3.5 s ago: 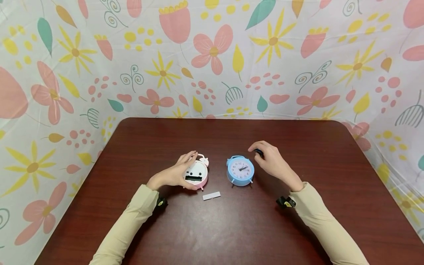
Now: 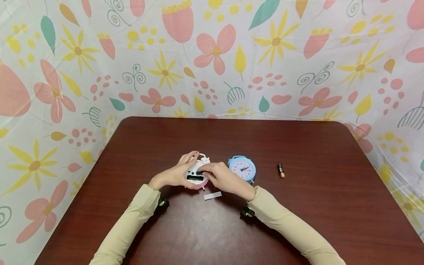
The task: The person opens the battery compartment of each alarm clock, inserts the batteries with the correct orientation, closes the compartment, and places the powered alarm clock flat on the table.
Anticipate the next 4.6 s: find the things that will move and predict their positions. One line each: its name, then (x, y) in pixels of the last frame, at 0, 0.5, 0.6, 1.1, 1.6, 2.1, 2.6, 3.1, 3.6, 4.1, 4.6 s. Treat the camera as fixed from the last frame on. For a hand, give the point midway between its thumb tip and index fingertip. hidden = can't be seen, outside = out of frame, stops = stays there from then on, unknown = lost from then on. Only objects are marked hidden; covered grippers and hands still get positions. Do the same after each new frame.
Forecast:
dark blue battery: (201, 173) (200, 173) (200, 173) (199, 177) (196, 177) stops

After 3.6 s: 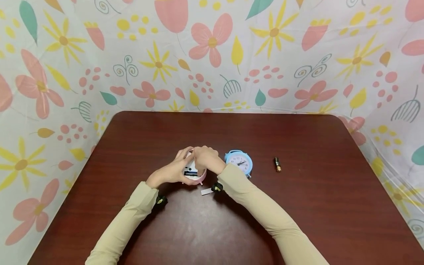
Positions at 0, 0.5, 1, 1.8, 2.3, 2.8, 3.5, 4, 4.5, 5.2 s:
white battery cover: (207, 191) (207, 191) (207, 191) (207, 191) (206, 193) (203, 193) (192, 176) (190, 173) stops
right hand: (204, 170) (205, 171) (203, 171) (218, 197) (218, 195) (214, 192) (205, 176) stops

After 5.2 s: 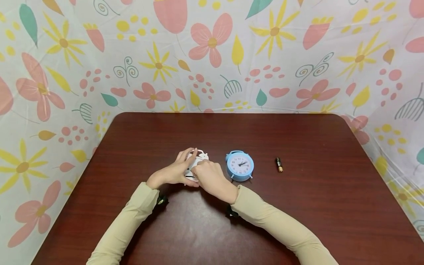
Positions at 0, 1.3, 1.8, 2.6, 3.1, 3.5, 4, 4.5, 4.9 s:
pink alarm clock: (195, 169) (196, 170) (196, 170) (195, 171) (195, 170) (195, 170) (195, 165) (194, 162) (194, 159)
left hand: (204, 166) (203, 163) (202, 163) (202, 163) (200, 167) (200, 166) (199, 162) (199, 159) (199, 157)
right hand: (204, 178) (204, 165) (204, 167) (204, 165) (204, 169) (205, 167) (204, 163) (206, 159) (207, 156)

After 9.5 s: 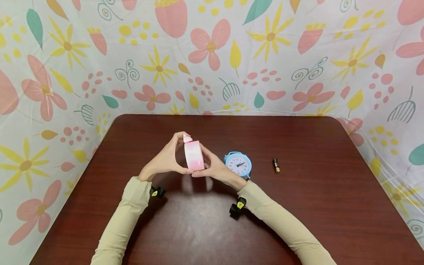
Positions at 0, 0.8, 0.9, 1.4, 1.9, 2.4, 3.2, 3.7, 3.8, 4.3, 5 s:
pink alarm clock: (193, 155) (194, 153) (194, 153) (195, 154) (195, 156) (195, 157) (195, 159) (194, 160) (194, 161) (194, 164) (193, 164)
left hand: (197, 154) (195, 153) (195, 153) (199, 155) (201, 157) (200, 158) (200, 161) (200, 163) (200, 163) (200, 166) (200, 167)
right hand: (200, 157) (200, 157) (201, 157) (201, 157) (202, 158) (203, 158) (203, 161) (203, 163) (203, 163) (204, 165) (204, 167)

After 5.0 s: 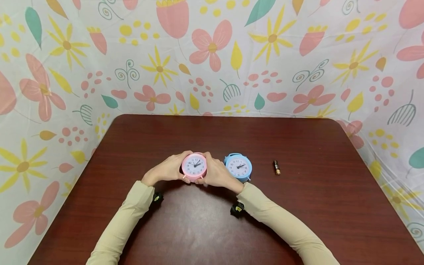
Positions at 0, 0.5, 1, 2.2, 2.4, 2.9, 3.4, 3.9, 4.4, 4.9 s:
left hand: (200, 169) (200, 170) (199, 170) (195, 166) (199, 163) (217, 160) (231, 157) (238, 164) (241, 169) (242, 169)
right hand: (204, 168) (204, 170) (204, 171) (211, 164) (216, 165) (232, 161) (241, 156) (244, 161) (245, 166) (246, 168)

